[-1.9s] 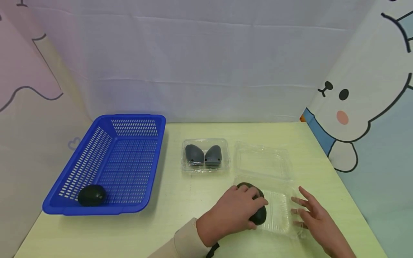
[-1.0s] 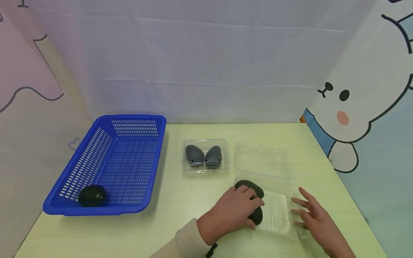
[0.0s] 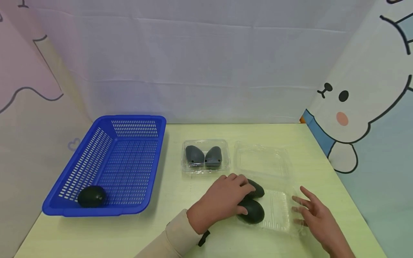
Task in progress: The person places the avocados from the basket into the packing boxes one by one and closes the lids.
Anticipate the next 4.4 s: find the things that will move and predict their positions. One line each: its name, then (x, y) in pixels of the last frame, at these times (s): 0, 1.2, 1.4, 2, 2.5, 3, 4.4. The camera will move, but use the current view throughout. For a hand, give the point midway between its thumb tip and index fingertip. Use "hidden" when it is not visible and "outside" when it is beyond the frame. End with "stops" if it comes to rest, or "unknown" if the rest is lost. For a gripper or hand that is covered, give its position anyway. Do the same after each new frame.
dark green avocado: (92, 196) (92, 196) (92, 196) (92, 196) (92, 196) (92, 196) (104, 184)
large clear plastic clamshell box: (270, 202) (266, 190) (265, 188) stops
left hand: (248, 202) (190, 153) (176, 149) (132, 159) (115, 177) (111, 185) (109, 188)
right hand: (299, 196) (297, 185) (297, 183) (298, 181) stops

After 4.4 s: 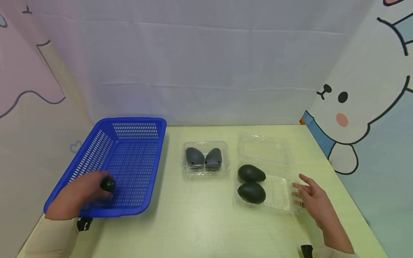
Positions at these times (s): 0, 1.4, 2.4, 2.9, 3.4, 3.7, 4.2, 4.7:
dark green avocado: (105, 185) (110, 183) (108, 171) (122, 155) (156, 139) (185, 136) (232, 146) (255, 155)
left hand: (110, 190) (116, 184) (115, 173) (130, 159) (161, 143) (189, 138) (233, 147) (255, 156)

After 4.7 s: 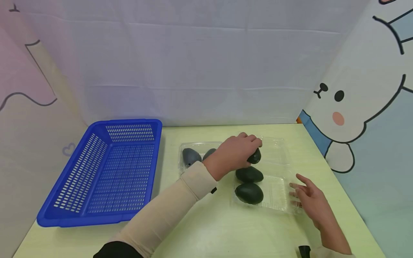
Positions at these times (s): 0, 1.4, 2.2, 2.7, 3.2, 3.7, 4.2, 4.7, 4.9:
dark green avocado: (253, 156) (281, 188) (277, 192) (277, 193) (274, 190) (271, 188) stops
left hand: (253, 156) (282, 184) (281, 187) (281, 188) (274, 191) (267, 172) (257, 151) (250, 148) (248, 147)
right hand: (296, 181) (296, 181) (297, 181) (296, 181) (296, 181) (298, 171) (295, 158) (293, 157) (290, 158)

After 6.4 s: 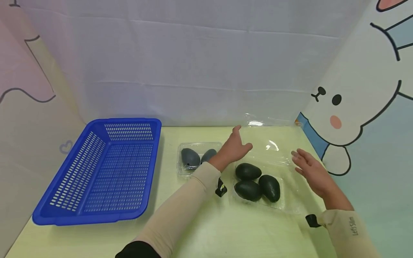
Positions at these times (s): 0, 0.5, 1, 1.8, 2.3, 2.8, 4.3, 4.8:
left hand: (243, 134) (243, 130) (247, 131) (247, 153) (246, 172) (243, 188) (229, 184) (231, 183)
right hand: (294, 152) (301, 150) (305, 151) (303, 166) (296, 186) (288, 199) (295, 196) (298, 194)

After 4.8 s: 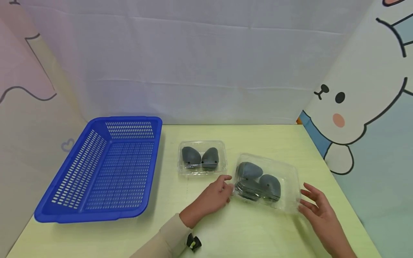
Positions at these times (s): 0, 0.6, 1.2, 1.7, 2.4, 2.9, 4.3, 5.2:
right hand: (300, 193) (296, 200) (295, 202) (294, 204) (294, 204) (295, 205) (297, 205) (300, 198)

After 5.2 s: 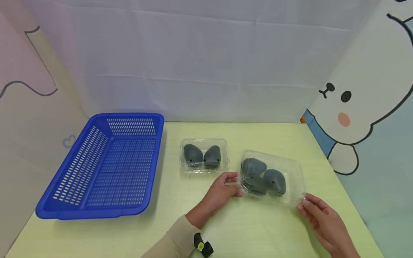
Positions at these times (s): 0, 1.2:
dark green avocado: (255, 185) (262, 167)
dark green avocado: (274, 182) (277, 162)
dark green avocado: (254, 167) (256, 152)
large clear plastic clamshell box: (272, 178) (274, 159)
left hand: (238, 180) (247, 169)
right hand: (302, 197) (305, 170)

